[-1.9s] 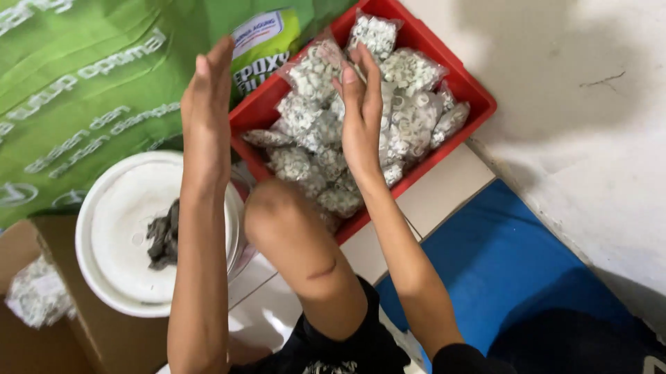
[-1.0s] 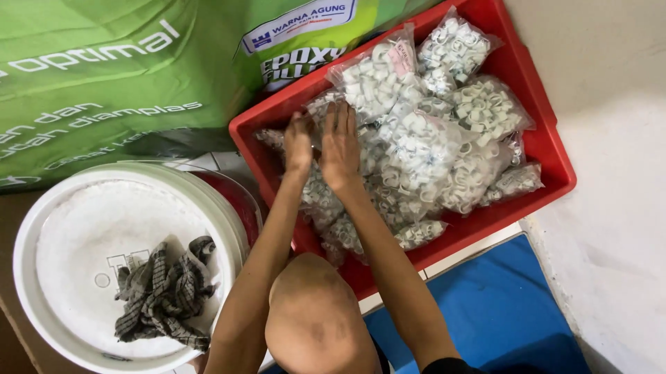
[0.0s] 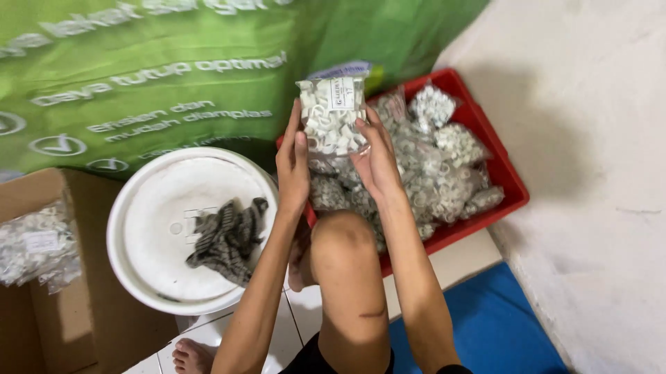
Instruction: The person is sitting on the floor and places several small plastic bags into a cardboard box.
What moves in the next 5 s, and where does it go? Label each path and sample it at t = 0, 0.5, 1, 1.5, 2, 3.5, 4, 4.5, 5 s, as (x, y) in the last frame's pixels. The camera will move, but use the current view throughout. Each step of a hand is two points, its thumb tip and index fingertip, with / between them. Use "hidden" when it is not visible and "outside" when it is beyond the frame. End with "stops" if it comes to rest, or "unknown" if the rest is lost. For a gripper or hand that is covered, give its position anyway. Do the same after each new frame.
small plastic bag of white clips: (333, 114) (81, 187) (157, 224) (188, 214) (198, 211) (181, 208) (181, 206) (179, 211) (178, 210)
dark striped rag: (227, 239) (227, 239) (227, 239) (224, 239) (238, 207) (201, 214) (195, 203) (201, 163) (187, 176)
left hand: (301, 130)/(298, 100) (74, 216)/(36, 171) (153, 245)/(137, 224) (190, 215)/(174, 190) (207, 214)/(188, 188) (177, 219)/(158, 195) (183, 217)/(165, 193) stops
right hand: (355, 122)/(354, 99) (104, 184)/(133, 98) (155, 230)/(166, 190) (217, 268)/(207, 228) (258, 232)/(232, 192) (213, 237)/(192, 208) (207, 217)/(183, 192) (210, 177)/(194, 154) (196, 188)/(178, 165)

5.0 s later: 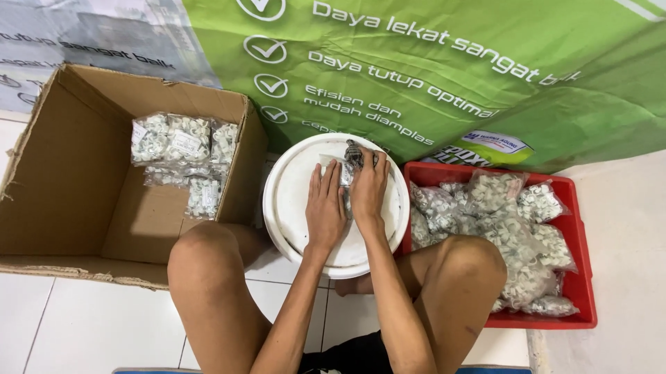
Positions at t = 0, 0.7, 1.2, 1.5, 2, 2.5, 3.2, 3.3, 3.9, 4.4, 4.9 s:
dark striped rag: (356, 159) (355, 165) (356, 172) (357, 169) (358, 168) (357, 168) (358, 168) (358, 168) (359, 169) (358, 190) (355, 212)
right hand: (358, 172)/(360, 148) (358, 178)/(360, 155) (357, 191)/(359, 165) (358, 187)/(360, 165) (359, 186)/(365, 164) (357, 186)/(363, 163) (358, 184)/(364, 163) (356, 185)/(364, 164) (356, 182)/(360, 162) (365, 211)/(357, 185) (352, 229)/(352, 200)

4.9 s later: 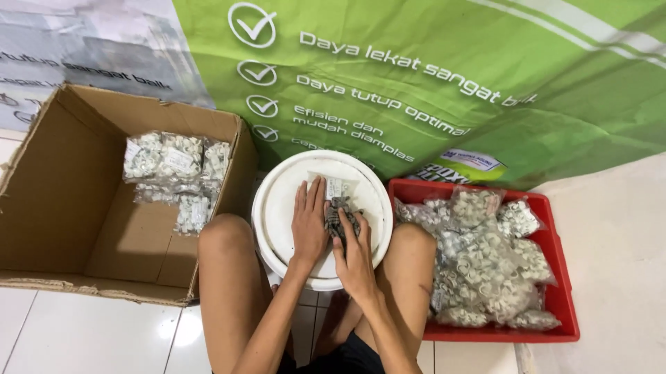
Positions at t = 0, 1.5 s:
dark striped rag: (340, 219) (331, 161)
left hand: (329, 202)/(325, 179) (325, 187)/(324, 169)
right hand: (337, 236)/(337, 209) (332, 162)/(341, 161)

